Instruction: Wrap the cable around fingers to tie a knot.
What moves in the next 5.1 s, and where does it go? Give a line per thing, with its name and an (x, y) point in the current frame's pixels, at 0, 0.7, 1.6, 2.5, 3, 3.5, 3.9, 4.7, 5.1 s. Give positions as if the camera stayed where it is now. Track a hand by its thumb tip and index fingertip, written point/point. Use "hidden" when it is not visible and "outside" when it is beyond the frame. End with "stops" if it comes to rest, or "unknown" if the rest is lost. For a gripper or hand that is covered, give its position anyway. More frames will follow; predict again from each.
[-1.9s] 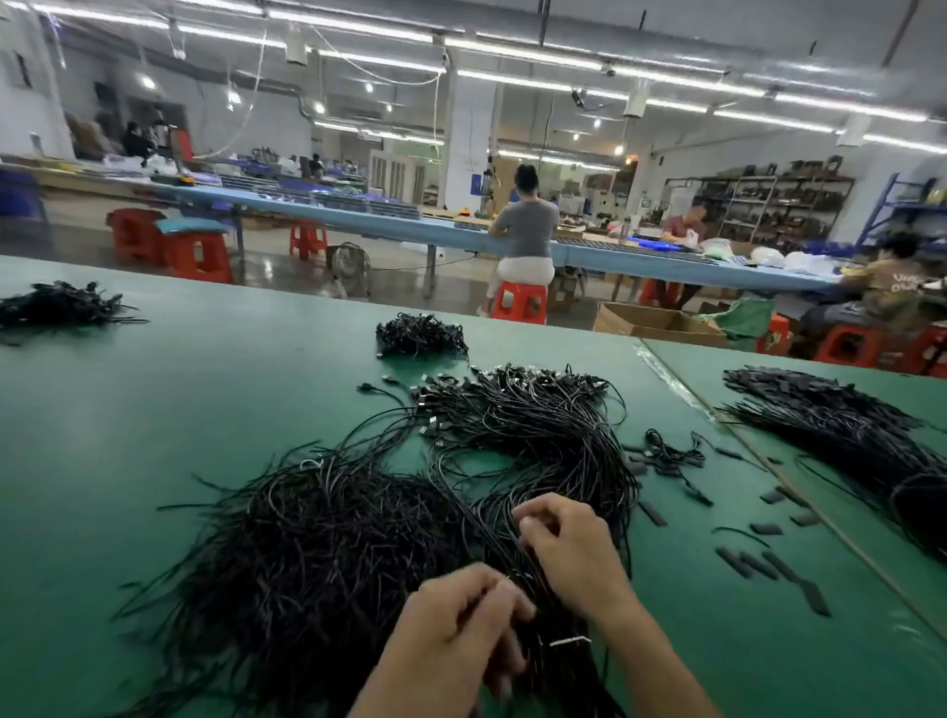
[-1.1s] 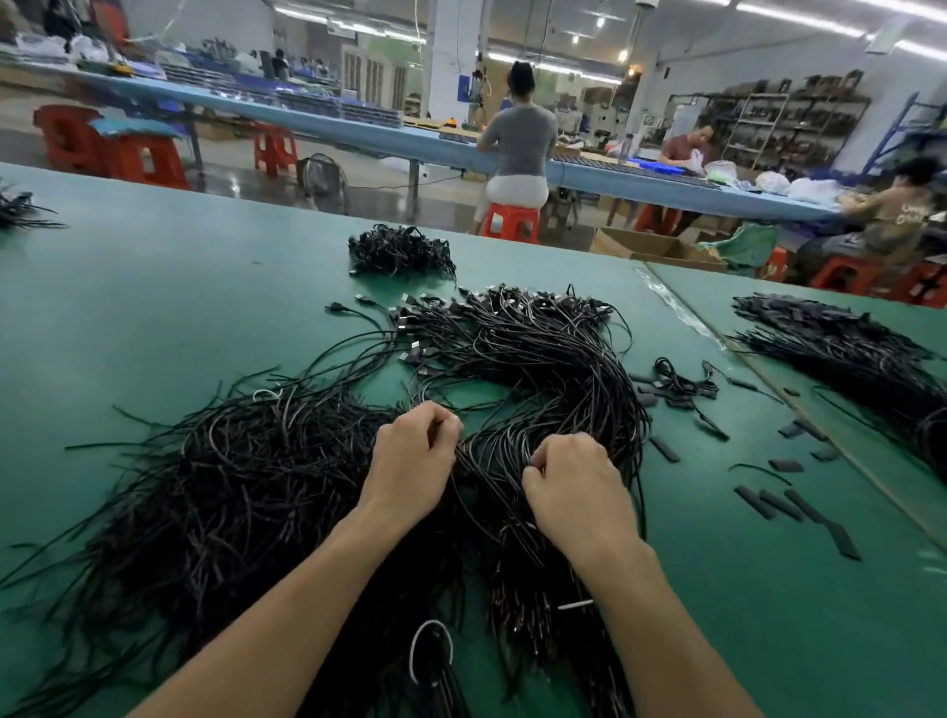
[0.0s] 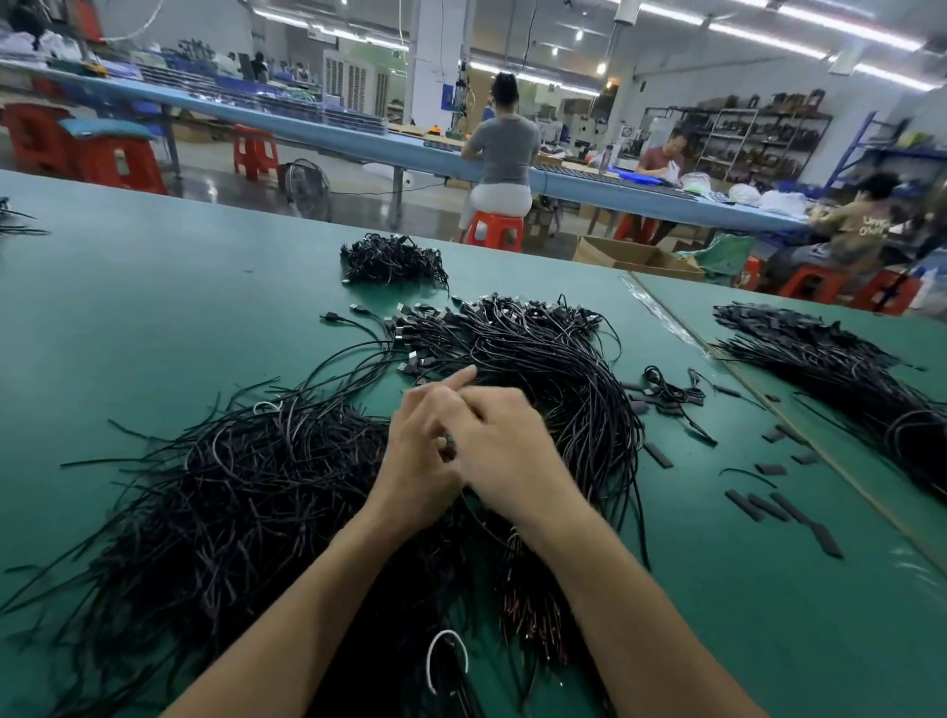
black USB cable: (448, 447) (474, 391) (468, 389) (453, 422) (426, 451) (458, 441) (378, 430) (396, 438) (409, 437)
left hand: (492, 427)/(473, 399) (419, 358)/(378, 382) (418, 396)/(399, 428) (462, 442)/(410, 468) (430, 329)/(463, 394) (473, 387)/(463, 489) (382, 309)/(401, 363) (450, 358)/(411, 437) (439, 372)/(469, 404)
right hand: (434, 389)/(423, 433) (585, 387)/(588, 439) (554, 383)/(543, 410) (497, 420)/(486, 423) (431, 453)/(425, 484) (460, 414)/(477, 441) (445, 432)/(430, 461) (468, 400)/(448, 439) (412, 484)/(421, 514)

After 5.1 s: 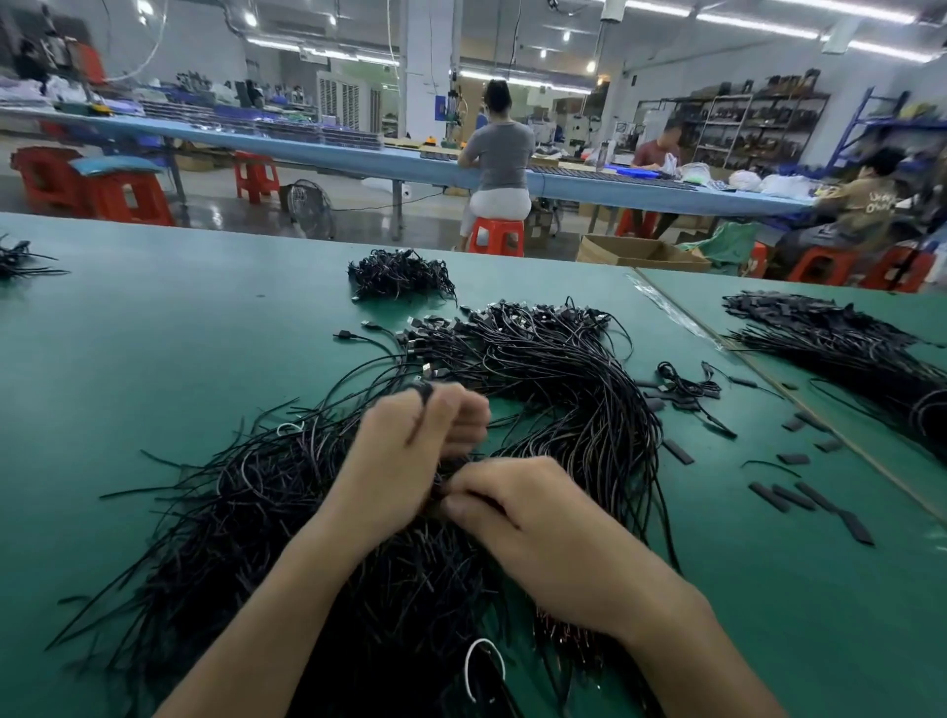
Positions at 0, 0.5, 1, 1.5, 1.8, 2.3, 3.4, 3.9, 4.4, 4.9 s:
black USB cable: (434, 452) (454, 496) (464, 475) (423, 434) (396, 440) (410, 424) (423, 423) (450, 438) (427, 514) (449, 472)
black twist tie: hidden hidden hidden hidden (496, 532) (521, 434) (450, 432) (467, 443) hidden hidden
left hand: (458, 386)/(489, 415) (499, 419)/(448, 502) (480, 386)/(509, 457) (430, 374)/(439, 452) (397, 361)/(413, 437) (395, 363)/(435, 438) (390, 354)/(457, 432) (437, 356)/(484, 429) (451, 397)/(448, 455) (515, 495)/(481, 489)
right hand: (441, 497)/(451, 526) (488, 454)/(493, 463) (473, 415)/(486, 432) (492, 427)/(486, 466) (476, 526)/(481, 517) (529, 416)/(529, 433) (451, 435)/(447, 452) (461, 433)/(438, 436) (440, 480)/(424, 471) (462, 443)/(453, 449)

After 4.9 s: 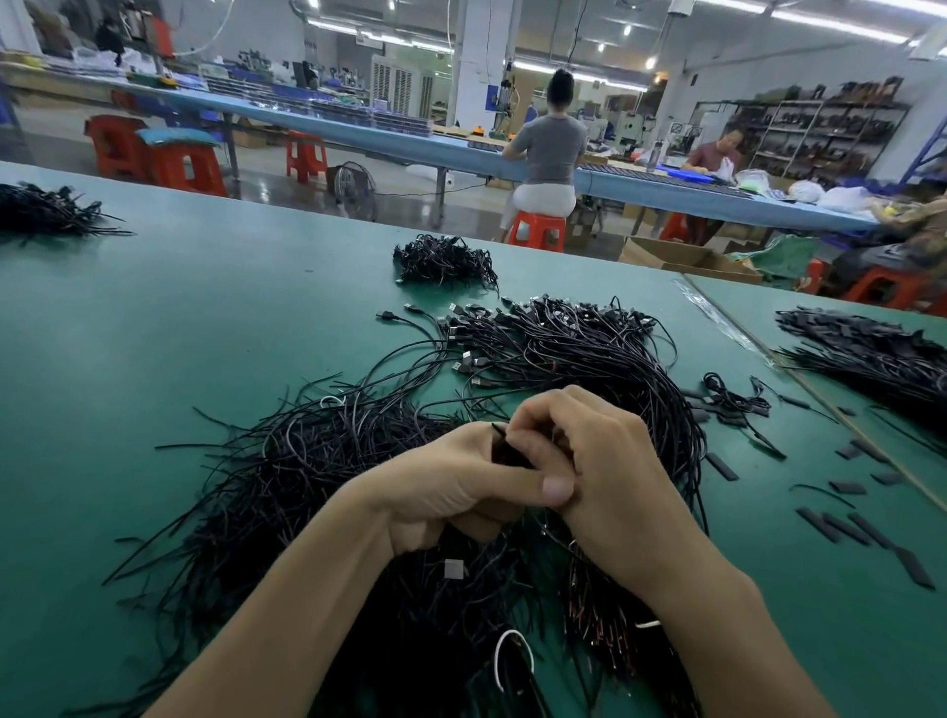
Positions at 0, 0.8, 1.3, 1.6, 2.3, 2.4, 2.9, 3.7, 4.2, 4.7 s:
black USB cable: (500, 459) (489, 514) (503, 478) (506, 497) (517, 443) (516, 436) (536, 417) (512, 436) (578, 388) (551, 444)
left hand: (571, 490)/(532, 480) (540, 500)/(539, 480) (543, 446)/(562, 463) (546, 455)/(573, 470) (534, 413)/(546, 423) (531, 377)/(545, 425) (530, 380)/(569, 397) (528, 355)/(536, 427) (569, 426)/(547, 401) (525, 391)/(563, 392)
right hand: (514, 432)/(506, 437) (525, 456)/(516, 457) (548, 439)/(546, 441) (536, 448)/(517, 429) (552, 416)/(538, 427) (542, 417)/(528, 424) (531, 416)/(525, 411) (508, 429)/(494, 450) (559, 411)/(549, 426) (549, 442)/(534, 439)

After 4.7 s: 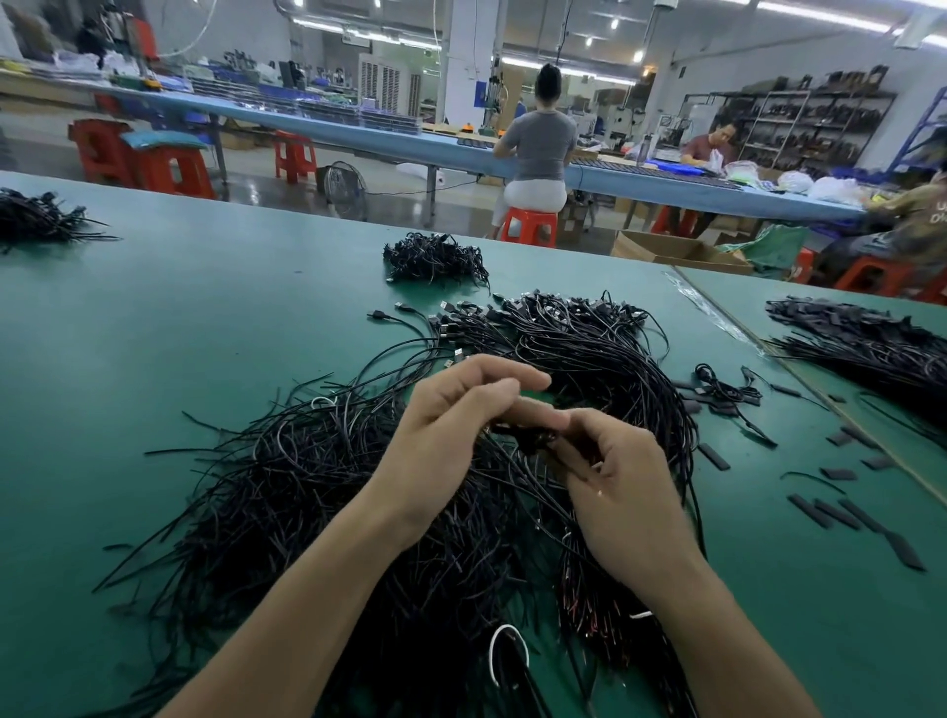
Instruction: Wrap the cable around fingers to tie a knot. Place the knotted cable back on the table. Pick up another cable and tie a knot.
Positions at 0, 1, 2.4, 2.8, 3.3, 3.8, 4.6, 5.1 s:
black USB cable: (530, 437) (518, 431) (334, 366) (343, 354) stops
black USB cable: hidden hidden hidden (492, 465) (476, 385) (511, 410) (493, 443) (495, 483)
left hand: (511, 386)/(549, 386) (515, 374)/(543, 402) (354, 392)/(341, 372) (447, 439)/(488, 429) (449, 338)/(418, 383) (501, 404)/(465, 429) (487, 428)/(438, 450) (548, 429)/(517, 495)
right hand: (538, 436)/(522, 434) (525, 436)/(510, 431) (549, 483)/(547, 467) (526, 476)/(521, 474) (639, 454)/(627, 457) (536, 418)/(560, 419) (549, 454)/(554, 477) (523, 424)/(506, 439)

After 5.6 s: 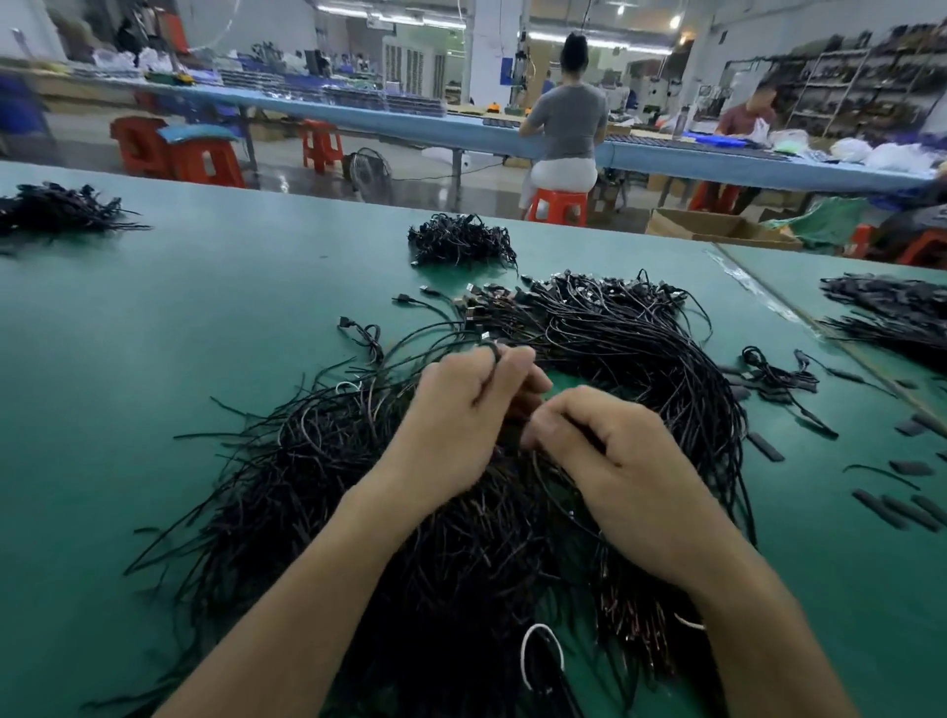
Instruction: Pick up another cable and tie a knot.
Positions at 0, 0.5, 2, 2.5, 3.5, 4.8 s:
black USB cable: (500, 400) (480, 417) (534, 463) (548, 482) (463, 382) (529, 407)
black twist tie: hidden hidden hidden hidden (508, 550) (566, 375)
left hand: (525, 347)/(540, 397) (514, 303)/(531, 368) (581, 388)/(552, 494) (584, 395)/(534, 473) (461, 308)/(484, 387) (550, 364)/(542, 355)
right hand: (532, 419)/(524, 452) (539, 399)/(520, 432) (554, 445)/(575, 454) (556, 432)/(579, 435) (505, 543)/(493, 544) (577, 372)/(572, 376)

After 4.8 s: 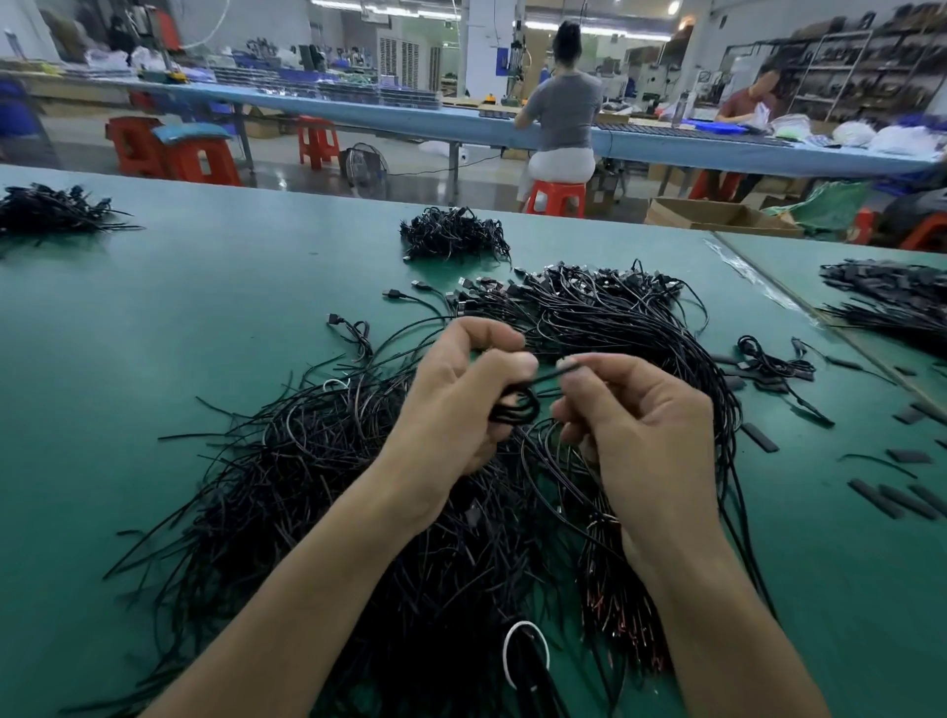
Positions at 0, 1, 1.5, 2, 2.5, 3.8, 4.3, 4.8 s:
black USB cable: (511, 407) (508, 385) (506, 403) (504, 464) (519, 490) (560, 427) (568, 363) (556, 342)
black twist tie: (549, 373) (510, 407) hidden hidden hidden hidden hidden hidden
left hand: (531, 362)/(525, 353) (510, 329)/(562, 354) (505, 341)/(514, 418) (566, 378)/(531, 469) (547, 534)/(554, 537) (556, 390)/(599, 445) (578, 385)/(590, 381) (546, 357)/(532, 261)
right hand: (562, 370)/(555, 374) (515, 410)/(495, 398) (497, 439)/(494, 436) (523, 456)/(526, 453) (515, 491)/(517, 437) (583, 376)/(582, 372) (575, 366)/(572, 373) (561, 375)/(547, 396)

